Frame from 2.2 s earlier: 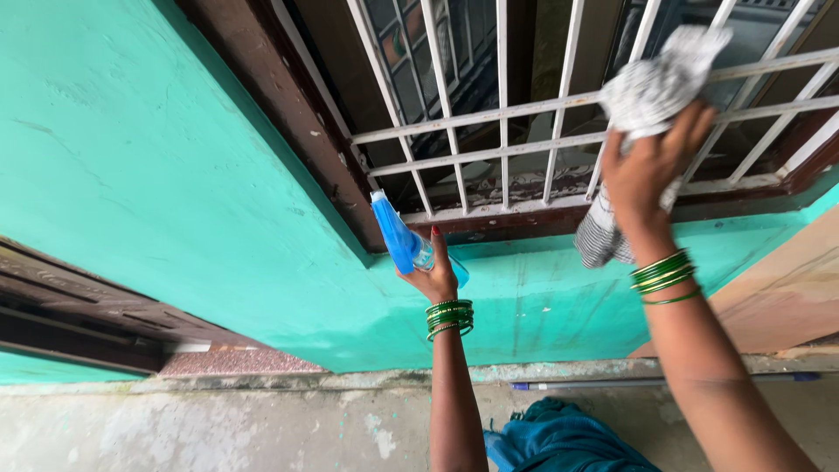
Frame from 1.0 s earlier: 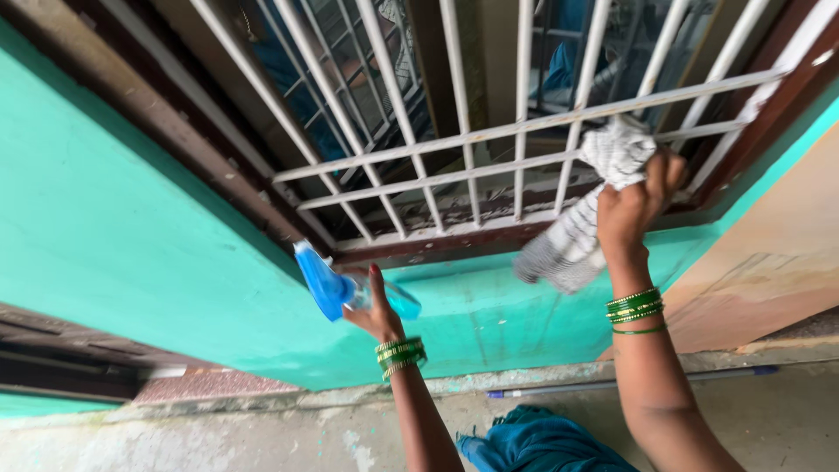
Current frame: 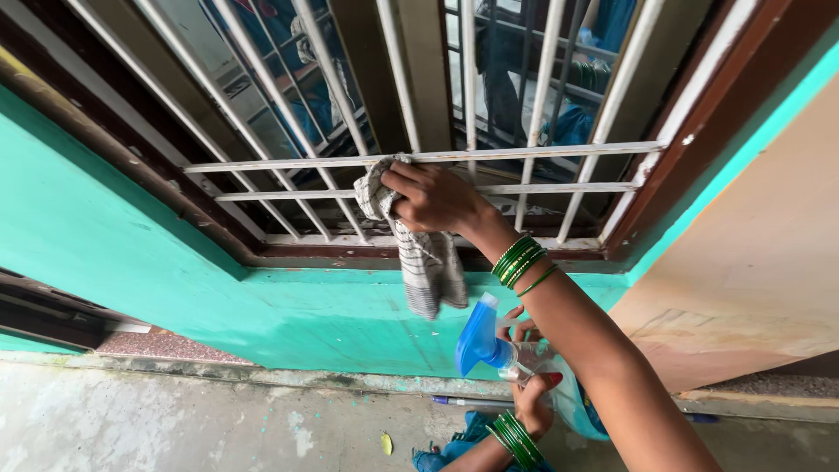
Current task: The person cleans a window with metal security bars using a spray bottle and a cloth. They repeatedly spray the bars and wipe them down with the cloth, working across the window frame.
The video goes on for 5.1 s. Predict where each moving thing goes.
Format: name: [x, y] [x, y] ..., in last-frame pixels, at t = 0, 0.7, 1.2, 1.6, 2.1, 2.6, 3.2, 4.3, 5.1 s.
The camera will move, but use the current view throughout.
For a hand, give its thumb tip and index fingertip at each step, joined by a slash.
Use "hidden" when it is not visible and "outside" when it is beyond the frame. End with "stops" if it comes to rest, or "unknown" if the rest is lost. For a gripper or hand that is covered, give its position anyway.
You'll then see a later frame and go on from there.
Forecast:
spray bottle with blue trigger head: [518, 362] [421, 303] [395, 253] [410, 254] [411, 260] [423, 261] [445, 260] [438, 236] [468, 239]
white striped cloth: [406, 229] [525, 177] [481, 201] [570, 185] [449, 216] [567, 226] [500, 227] [482, 263] [665, 112]
left hand: [550, 378]/[523, 318] [448, 296]/[407, 276] [419, 244]/[381, 239] [435, 243]/[400, 240] [434, 247]/[391, 243] [442, 256]/[413, 246] [461, 269]/[432, 245] [461, 232]/[430, 228] [487, 238]/[451, 222]
right hand: [407, 210]/[420, 207] [510, 168]/[520, 149] [478, 187]/[490, 180] [562, 175]/[567, 156] [460, 207]/[450, 180] [580, 227]/[581, 210] [527, 226]/[518, 193] [491, 282]/[493, 279] [619, 149]/[651, 113]

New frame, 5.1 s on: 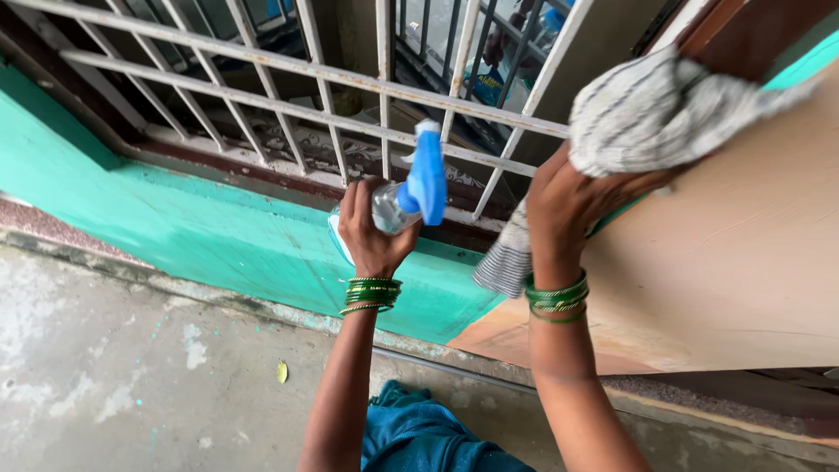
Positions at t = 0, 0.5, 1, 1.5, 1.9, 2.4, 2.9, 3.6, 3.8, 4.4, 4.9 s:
spray bottle with blue trigger head: [397, 203] [391, 200] [314, 210] [328, 221] [358, 249] [326, 228] [337, 233] [338, 241] [351, 236] [231, 223] [124, 191]
white striped cloth: [629, 131] [537, 236] [631, 156] [500, 264] [420, 224] [450, 256] [479, 265] [474, 264] [495, 262] [368, 229] [271, 201]
left hand: [417, 208]/[383, 180] [407, 207]/[378, 182] [347, 205]/[322, 194] [361, 218]/[330, 198] [382, 243]/[361, 215] [359, 226]/[324, 200] [373, 231]/[362, 222] [375, 236]/[356, 223] [385, 234]/[371, 227] [263, 206]/[240, 194] [155, 177]/[126, 168]
right hand: [575, 154]/[616, 127] [507, 221]/[524, 200] [581, 143]/[614, 123] [474, 249]/[488, 242] [404, 240]/[421, 217] [460, 264]/[472, 239] [480, 265]/[491, 243] [485, 269]/[489, 246] [499, 269]/[505, 247] [371, 234]/[374, 213] [279, 211]/[274, 193]

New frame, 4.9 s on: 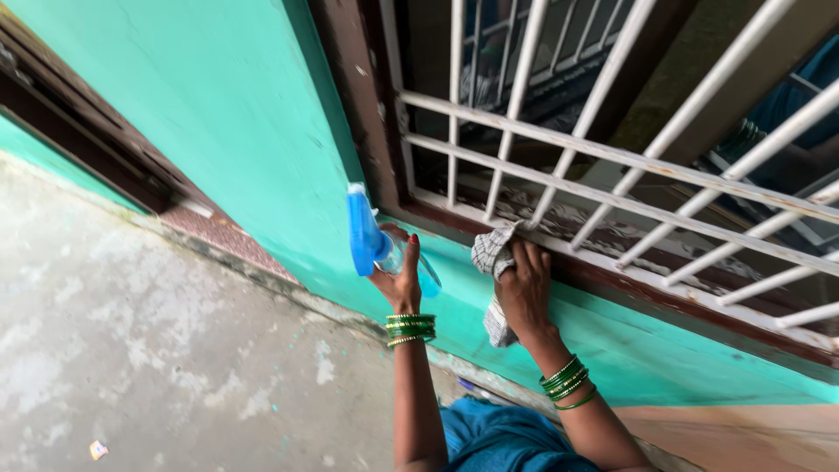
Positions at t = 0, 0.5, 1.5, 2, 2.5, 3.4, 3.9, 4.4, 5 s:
spray bottle with blue trigger head: [384, 248] [374, 244] [455, 260] [591, 280] [642, 306] [424, 238] [387, 223] [380, 216] [383, 213]
white striped cloth: [496, 262] [415, 226] [510, 271] [653, 326] [764, 367] [618, 296] [483, 247] [434, 220] [503, 264]
left hand: [414, 238]/[387, 225] [397, 235]/[379, 224] [482, 262]/[467, 244] [622, 284]/[587, 273] [682, 308]/[646, 284] [460, 223]/[431, 209] [420, 214]/[390, 197] [415, 212]/[387, 196] [415, 208]/[372, 204]
right hand: [501, 273]/[501, 256] [427, 247]/[429, 234] [527, 280]/[530, 270] [662, 329]/[675, 308] [751, 378]/[776, 352] [613, 308]/[622, 291] [488, 265]/[487, 259] [425, 239]/[430, 239] [512, 272]/[516, 269]

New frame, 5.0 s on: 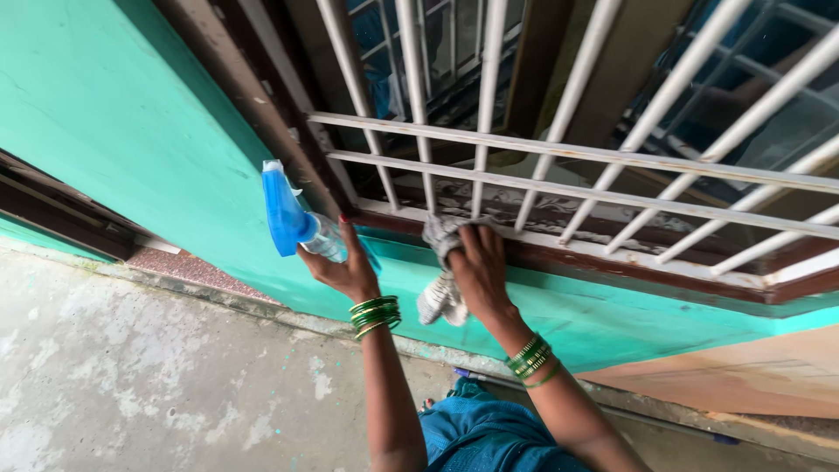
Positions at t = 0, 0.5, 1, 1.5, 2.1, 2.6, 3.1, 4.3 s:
spray bottle with blue trigger head: [312, 229] [410, 234] [391, 247] [329, 253] [320, 249] [317, 243] [312, 239] [289, 239]
white striped cloth: [446, 256] [610, 292] [574, 268] [450, 244] [368, 230] [450, 260] [375, 222] [363, 241]
left hand: [342, 219]/[300, 223] [439, 232]/[404, 224] [423, 239]/[394, 228] [356, 239]/[328, 228] [347, 242]/[320, 225] [347, 241]/[318, 222] [345, 241]/[316, 220] [319, 247]/[299, 219]
right hand: [456, 261]/[459, 258] [626, 307]/[629, 292] [577, 294]/[579, 278] [457, 258]/[460, 258] [366, 239]/[372, 238] [468, 268]/[467, 260] [375, 240]/[382, 242] [372, 250]/[369, 233]

